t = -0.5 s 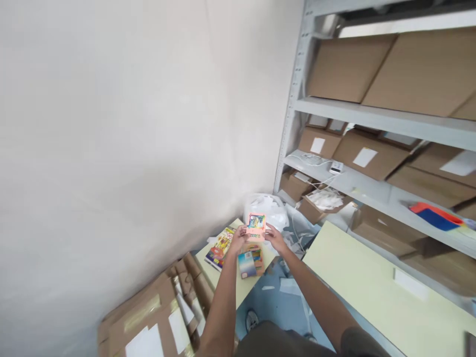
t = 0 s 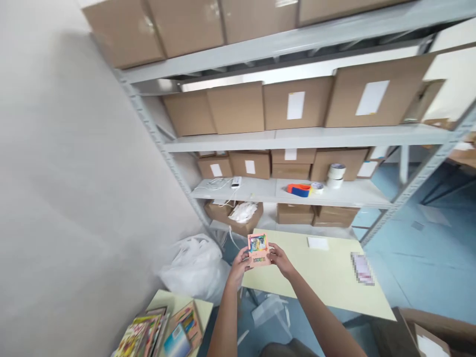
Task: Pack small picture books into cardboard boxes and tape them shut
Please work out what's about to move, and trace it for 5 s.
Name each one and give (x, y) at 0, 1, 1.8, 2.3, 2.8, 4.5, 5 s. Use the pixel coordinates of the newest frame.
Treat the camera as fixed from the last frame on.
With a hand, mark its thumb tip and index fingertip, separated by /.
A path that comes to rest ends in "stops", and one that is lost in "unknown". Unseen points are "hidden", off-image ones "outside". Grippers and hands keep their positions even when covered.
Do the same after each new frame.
small pink picture book: (259, 250) (288, 221) (283, 219) (277, 221) (285, 235) (260, 239) (261, 239)
left hand: (253, 258)/(250, 248) (285, 225)/(286, 217) (275, 216)/(278, 211) (273, 220)/(277, 215) (279, 235)/(280, 229) (257, 241)/(257, 236) (282, 221)/(281, 214)
right hand: (267, 255)/(265, 245) (297, 227)/(299, 219) (286, 220)/(289, 216) (278, 224)/(282, 218) (290, 234)/(292, 233) (267, 237)/(269, 238) (303, 225)/(305, 222)

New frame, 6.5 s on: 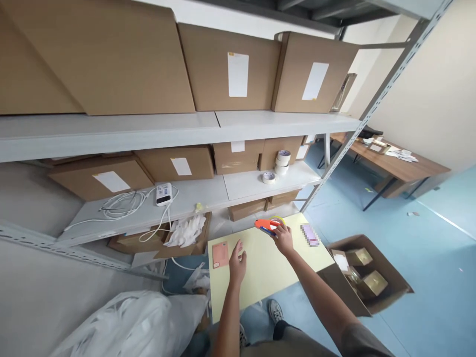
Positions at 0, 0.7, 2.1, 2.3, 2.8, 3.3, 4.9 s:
orange and blue tape dispenser: (268, 226) (305, 255) hidden hidden hidden hidden (308, 257)
left hand: (245, 249)/(241, 239) (273, 264)/(267, 253) outside unknown
right hand: (271, 233)/(269, 231) (307, 259)/(304, 256) outside outside unknown

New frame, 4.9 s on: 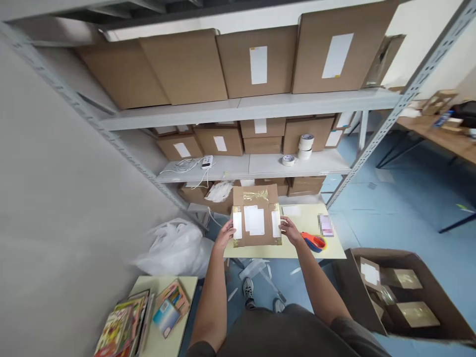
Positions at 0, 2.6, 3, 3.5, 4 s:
small cardboard box with white labels: (256, 215) (267, 218) (263, 218) stops
left hand: (236, 229)/(235, 219) (256, 217)/(252, 207) (253, 222)/(252, 214) (258, 230)/(255, 219) (255, 221)/(246, 211)
right hand: (279, 225)/(279, 218) (281, 216)/(283, 214) (280, 209)/(281, 210) (276, 216)/(277, 216) (274, 223)/(280, 219)

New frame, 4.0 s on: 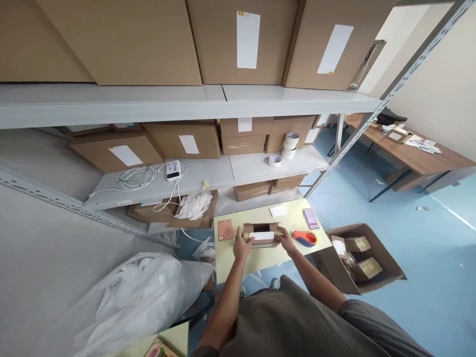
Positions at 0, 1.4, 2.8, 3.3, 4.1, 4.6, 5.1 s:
orange and blue tape dispenser: (305, 238) (305, 238) (302, 238) (289, 224) (282, 233) stops
small cardboard box with white labels: (262, 235) (262, 235) (271, 235) (272, 236) (270, 237) (277, 241) (277, 241)
left hand: (252, 237)/(239, 226) (256, 237)/(249, 226) (265, 235)/(257, 225) (267, 235)/(259, 225) (266, 235)/(255, 225) (277, 217)/(274, 221) (274, 219)/(269, 218)
right hand: (275, 235)/(276, 227) (272, 237)/(276, 224) (304, 243)/(303, 239) (295, 232)/(293, 225) (284, 238)/(280, 233) (287, 237)/(283, 233) (285, 235)/(279, 231)

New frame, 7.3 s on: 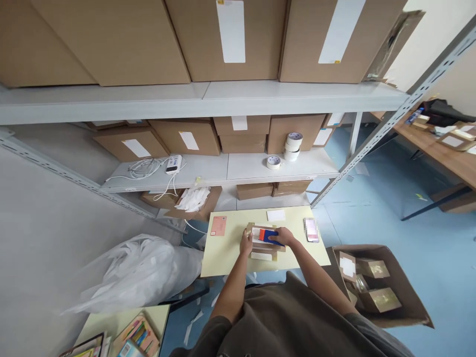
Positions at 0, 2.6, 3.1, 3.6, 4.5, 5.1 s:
orange and blue tape dispenser: (269, 236) (304, 249) stops
small cardboard box with white labels: hidden (256, 238) (251, 232) (252, 230) (263, 230) (259, 233)
right hand: (269, 238)/(275, 238) (278, 227)/(275, 230) (262, 238)/(265, 237) (265, 239)/(272, 229) (282, 232)/(282, 225) (269, 252)/(269, 226)

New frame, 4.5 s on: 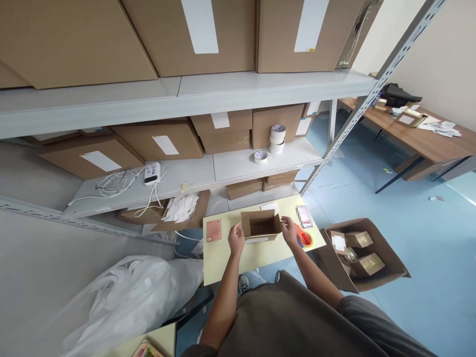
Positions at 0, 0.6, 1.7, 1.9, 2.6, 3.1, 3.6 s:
small cardboard box with white labels: (261, 226) (257, 231) (253, 213) (254, 214) (248, 223) stops
left hand: (241, 231)/(242, 222) (252, 247)/(245, 230) (238, 227)/(235, 221) (221, 233)/(220, 227) (122, 317)/(121, 306) (117, 356)/(121, 343) (92, 347)/(69, 346)
right hand: (280, 225)/(278, 218) (270, 247)/(266, 221) (260, 217)/(257, 206) (253, 219)/(249, 208) (164, 277)/(157, 270) (137, 307)/(130, 302) (101, 313)/(98, 319)

